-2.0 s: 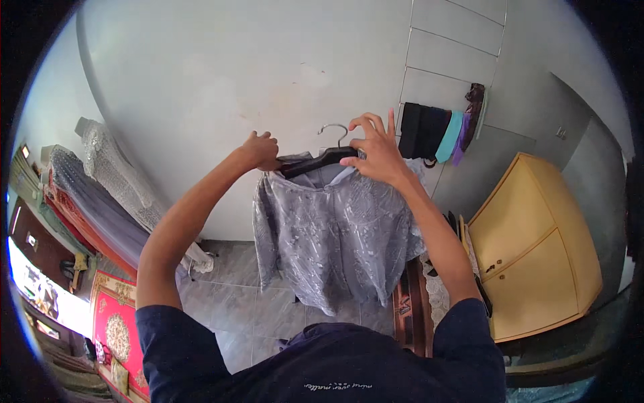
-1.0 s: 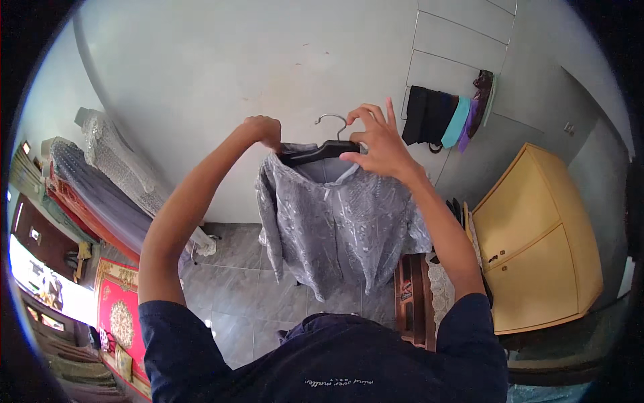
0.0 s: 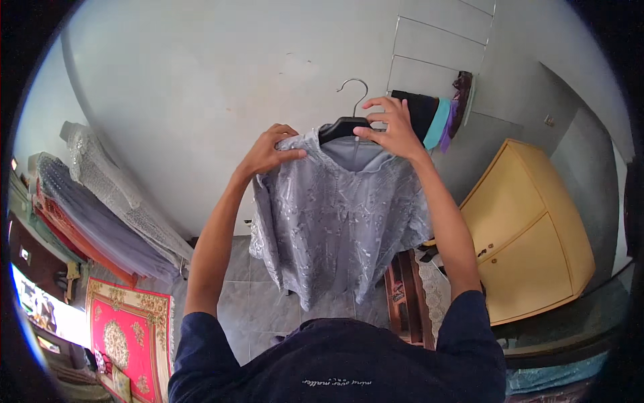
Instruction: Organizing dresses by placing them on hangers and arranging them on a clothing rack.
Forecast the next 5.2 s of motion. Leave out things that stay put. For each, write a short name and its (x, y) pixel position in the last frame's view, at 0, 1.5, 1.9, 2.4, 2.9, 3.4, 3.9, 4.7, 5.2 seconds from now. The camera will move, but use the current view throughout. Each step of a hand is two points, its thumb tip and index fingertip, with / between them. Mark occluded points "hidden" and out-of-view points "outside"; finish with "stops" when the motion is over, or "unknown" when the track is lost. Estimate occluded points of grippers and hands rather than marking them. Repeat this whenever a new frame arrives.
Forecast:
grey sequined blouse: (337, 217) (373, 189) (379, 184) (378, 140) (465, 119) (493, 130) (508, 115) (507, 134) (510, 127)
black clothes hanger: (347, 126) (387, 74) (394, 60) (345, 5) outside (540, 36) (547, 52) (554, 70) (554, 56)
left hand: (304, 155)/(297, 145) (311, 105)/(307, 103) (315, 85)/(309, 85) (307, 28)/(305, 26) (427, 5)/(411, 4) (502, 42)/(479, 25) (531, 40)/(515, 19) (536, 76)/(526, 63) (539, 52)/(527, 38)
right hand: (358, 134)/(369, 126) (449, 121)/(449, 110) (459, 107)/(460, 94) (466, 63)/(484, 42) (537, 64)/(547, 54) (551, 85)/(555, 76) (567, 69)/(571, 66) (554, 99)/(553, 99) (557, 84)/(557, 84)

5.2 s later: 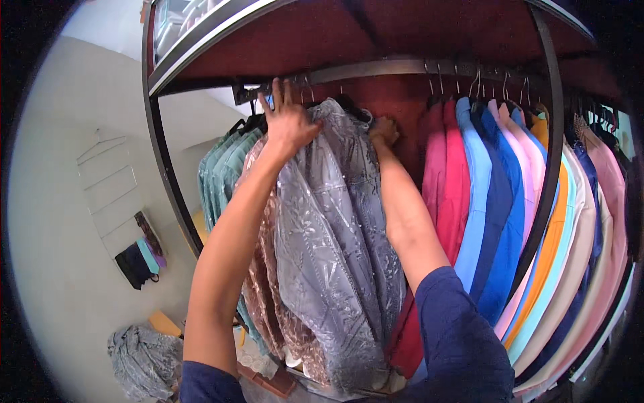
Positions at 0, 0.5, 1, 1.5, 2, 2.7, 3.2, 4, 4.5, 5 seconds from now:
grey sequined blouse: (340, 242) (335, 238) (359, 244) (325, 228) (295, 231) (289, 250) (300, 254) (312, 259) (326, 236) (331, 243)
left hand: (321, 122)/(300, 113) (316, 139)/(292, 133) (364, 211)/(357, 185) (310, 276)/(310, 258) (293, 282)/(296, 267) (324, 323)/(326, 310) (351, 351)/(353, 335) (330, 326)/(334, 302) (302, 207)/(313, 183) (299, 294)/(300, 281)
right hand: (377, 123)/(378, 122) (362, 126)/(365, 123) (341, 251)/(351, 236) (358, 213)/(383, 205) (317, 199)/(321, 188) (370, 242)/(377, 243) (378, 289)/(390, 285) (320, 214)/(337, 182) (280, 280)/(282, 262) (255, 193)/(250, 173)

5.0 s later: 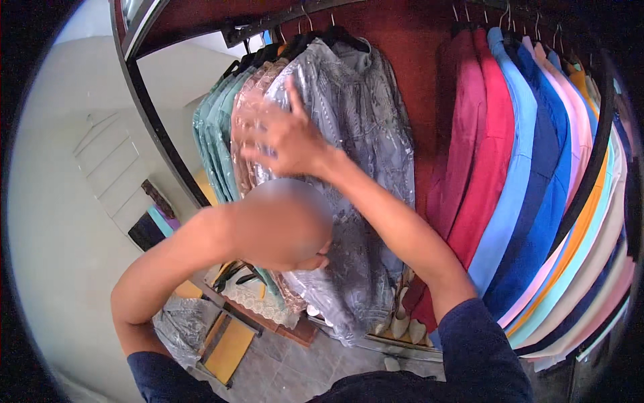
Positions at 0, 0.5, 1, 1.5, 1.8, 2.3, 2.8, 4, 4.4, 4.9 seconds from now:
grey sequined blouse: (347, 196) (353, 169) (356, 159) (354, 156) (348, 161) (331, 165) (338, 170) (324, 297) stops
left hand: (314, 260)/(315, 244) (304, 120)/(317, 101) (311, 98)/(325, 74) (303, 107)/(320, 77) (297, 147)/(309, 111) (297, 183)/(300, 157) (313, 181)/(321, 160) outside outside outside
right hand: (253, 148)/(245, 126) (292, 213)/(284, 209) (306, 164)/(306, 149) (303, 174)/(313, 135) (300, 191)/(311, 149) (332, 177)/(347, 149) (361, 125)/(379, 105) (294, 357)/(279, 338) (243, 371)/(233, 355) (222, 378)/(215, 369)

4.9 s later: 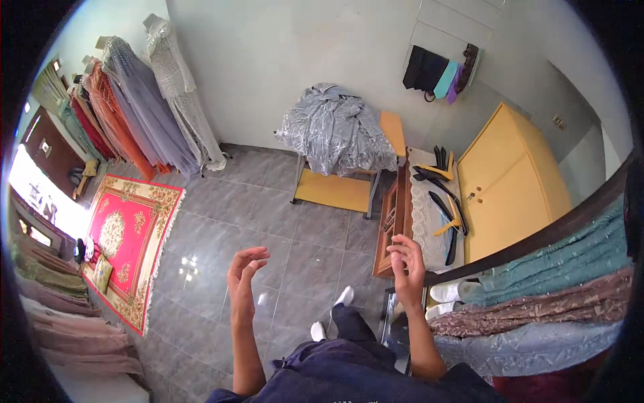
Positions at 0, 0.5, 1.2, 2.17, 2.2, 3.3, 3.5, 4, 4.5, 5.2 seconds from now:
grey embroidered blouse with gathered waist: (335, 136) (335, 136) (335, 136) (334, 123) (335, 124) (351, 141) (353, 129) (361, 76) (350, 136) (350, 137)
left hand: (255, 262)/(260, 249) (303, 149)/(306, 145) (307, 117)/(309, 115) (298, 115)/(293, 120) (298, 115)/(294, 120) (339, 112)/(333, 108) (335, 98)/(330, 96) (318, 46)/(318, 42) (311, 133)/(312, 125) (318, 123)/(319, 117)
right hand: (395, 254)/(399, 238) (408, 162)/(408, 156) (384, 118)/(384, 117) (365, 119)/(369, 119) (373, 121)/(376, 121) (391, 136)/(397, 133) (400, 124)/(405, 124) (411, 67)/(414, 64) (389, 146)/(390, 139) (391, 141)/(391, 138)

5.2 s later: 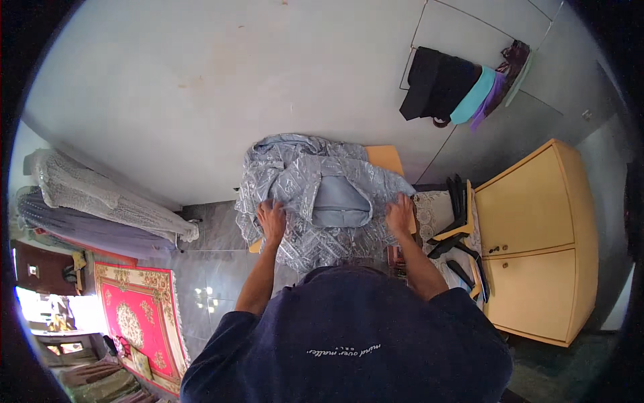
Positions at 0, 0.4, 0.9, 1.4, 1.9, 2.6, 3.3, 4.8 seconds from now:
grey embroidered blouse with gathered waist: (332, 217) (315, 208) (304, 175) (289, 147) (251, 185) (328, 205) (338, 220) (337, 204)
left hand: (282, 212)/(280, 203) (269, 142)/(265, 138) (232, 97)/(224, 97) (125, 85)/(118, 88) unknown
right hand: (390, 206)/(390, 201) (353, 217)/(362, 194) (400, 144)/(408, 136) (495, 75)/(503, 66) unknown

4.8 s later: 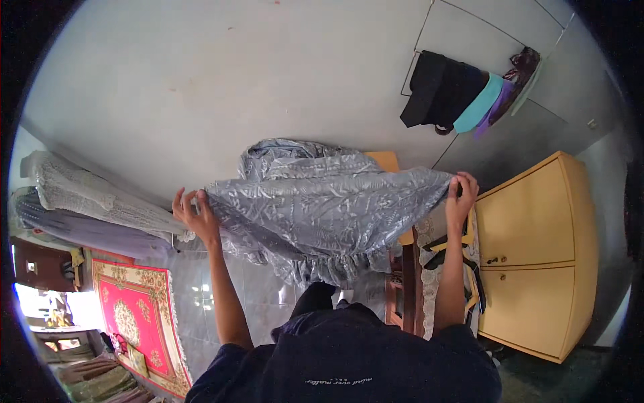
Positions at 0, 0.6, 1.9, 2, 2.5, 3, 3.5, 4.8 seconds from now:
grey embroidered blouse with gathered waist: (327, 222) (324, 207) (339, 216) (336, 215) (319, 215) (302, 234) (306, 234) (304, 222)
left hand: (203, 190)/(199, 191) (305, 202)/(293, 186) (313, 191)/(306, 174) (313, 189)/(306, 172) (314, 189)/(306, 173) (260, 230)/(253, 216) (237, 226)/(242, 225) (262, 195)/(259, 182)
right hand: (452, 176)/(454, 178) (351, 195)/(357, 179) (379, 200)/(381, 187) (395, 196)/(400, 187) (328, 193)/(332, 175) (328, 201)/(329, 185) (339, 199)/(341, 185) (327, 202)/(327, 202)

